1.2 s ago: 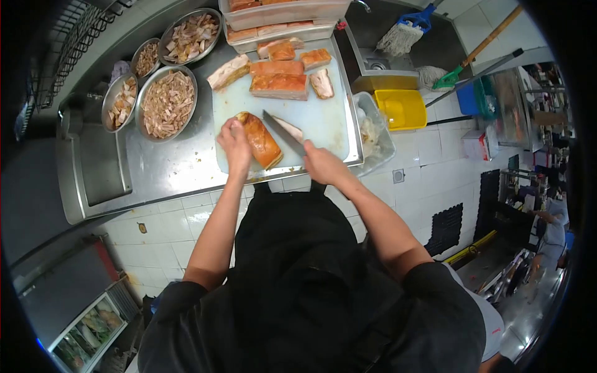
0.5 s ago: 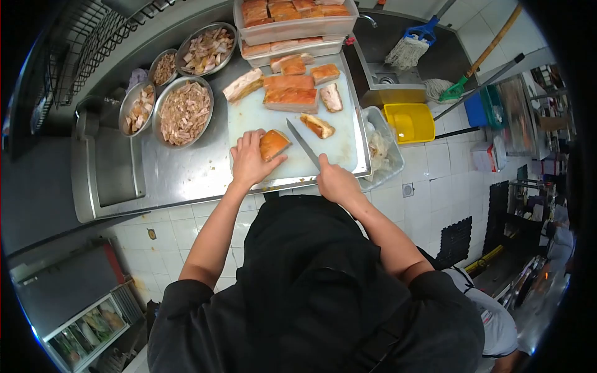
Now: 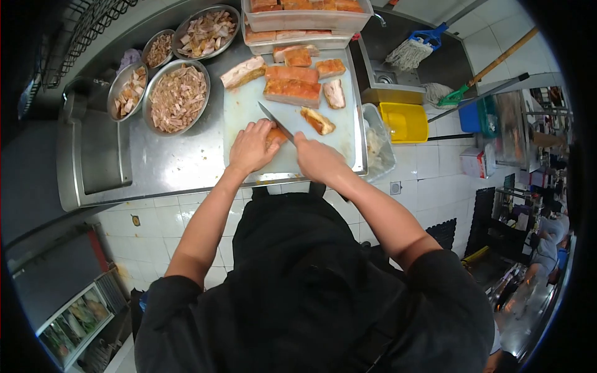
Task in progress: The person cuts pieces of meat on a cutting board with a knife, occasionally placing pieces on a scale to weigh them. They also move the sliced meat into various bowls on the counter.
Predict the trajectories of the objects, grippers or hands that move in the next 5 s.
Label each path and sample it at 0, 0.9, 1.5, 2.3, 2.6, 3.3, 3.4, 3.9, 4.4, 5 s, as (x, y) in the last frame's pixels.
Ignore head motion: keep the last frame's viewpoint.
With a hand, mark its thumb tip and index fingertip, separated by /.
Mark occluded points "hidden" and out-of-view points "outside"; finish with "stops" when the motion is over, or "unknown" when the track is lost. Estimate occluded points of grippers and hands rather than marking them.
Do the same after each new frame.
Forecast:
kitchen knife: (281, 127) (305, 141) (314, 136) (286, 143) (285, 144) (284, 145) (284, 145) (272, 129) (283, 137) (278, 137)
roast pork belly block: (267, 141) (260, 145) (285, 161) (267, 147) (267, 147) (267, 147) (267, 147) (269, 143) (269, 145) (259, 145)
thick pork belly chunk: hidden hidden hidden hidden hidden hidden hidden hidden (296, 134) (310, 132)
left hand: (277, 139)/(271, 124) (258, 155)/(247, 140) (269, 161)/(287, 140) (254, 140)/(252, 127) (250, 125)/(251, 123) (243, 117)/(243, 115) (259, 126)/(259, 124) (270, 134)/(269, 127) (277, 143)/(270, 124) (259, 139)/(256, 130)
right hand: (308, 152)/(305, 144) (321, 169)/(325, 159) (330, 162)/(335, 154) (303, 178)/(309, 167) (302, 178)/(308, 168) (302, 181)/(309, 172) (302, 181)/(309, 172) (296, 164)/(297, 157) (304, 161)/(305, 152) (299, 166)/(300, 156)

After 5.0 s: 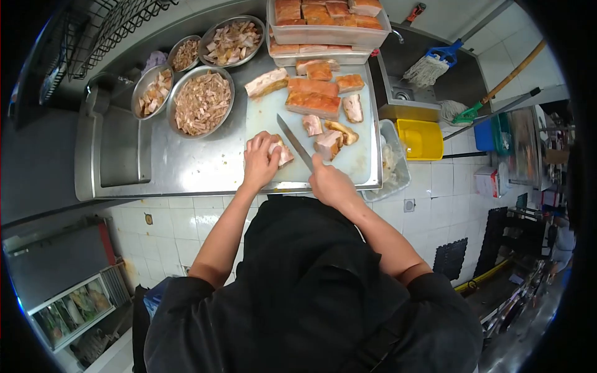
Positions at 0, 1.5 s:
roast pork belly block: (279, 153) (249, 138)
left hand: (279, 148)/(276, 138) (214, 129)/(250, 113)

